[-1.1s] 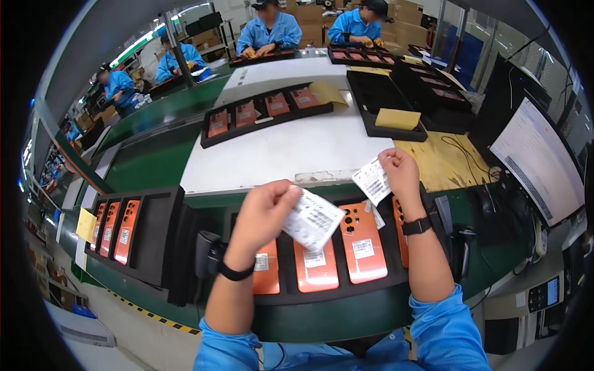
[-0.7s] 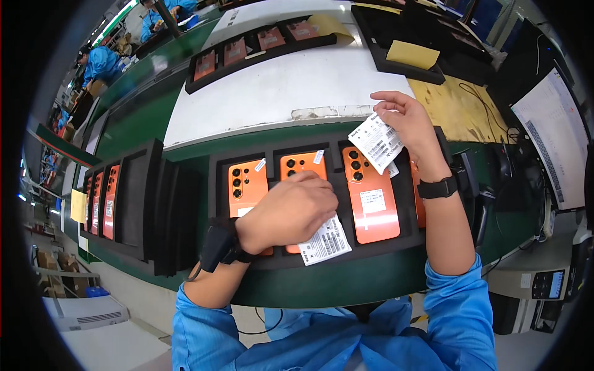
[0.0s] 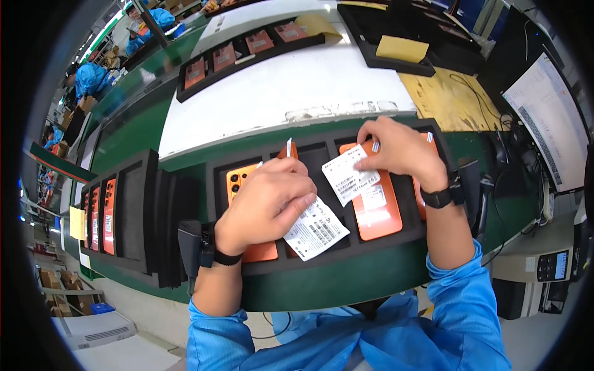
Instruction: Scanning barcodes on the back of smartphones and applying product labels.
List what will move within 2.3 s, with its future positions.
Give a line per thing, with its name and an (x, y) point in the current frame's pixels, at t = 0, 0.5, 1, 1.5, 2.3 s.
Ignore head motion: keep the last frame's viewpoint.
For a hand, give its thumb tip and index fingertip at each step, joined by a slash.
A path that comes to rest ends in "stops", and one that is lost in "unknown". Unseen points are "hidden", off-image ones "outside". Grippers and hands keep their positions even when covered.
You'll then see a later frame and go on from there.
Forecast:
white barcode label: (350, 173) (323, 174) (325, 181) (325, 181) hidden
white barcode label: (315, 229) (312, 228) (293, 173) (300, 143) (256, 175)
orange smartphone: (291, 190) (291, 192) (307, 210) stops
orange smartphone: (247, 206) (247, 206) (247, 206) (243, 225) (218, 256)
left hand: (306, 202)/(307, 197) (309, 199)/(308, 197) (275, 154)/(273, 157) (282, 224)/(273, 218) (240, 218)/(239, 219)
right hand: (362, 166)/(366, 143) (328, 158)/(332, 156) (312, 150)/(303, 141) (322, 132)/(315, 123) (257, 161)/(256, 149)

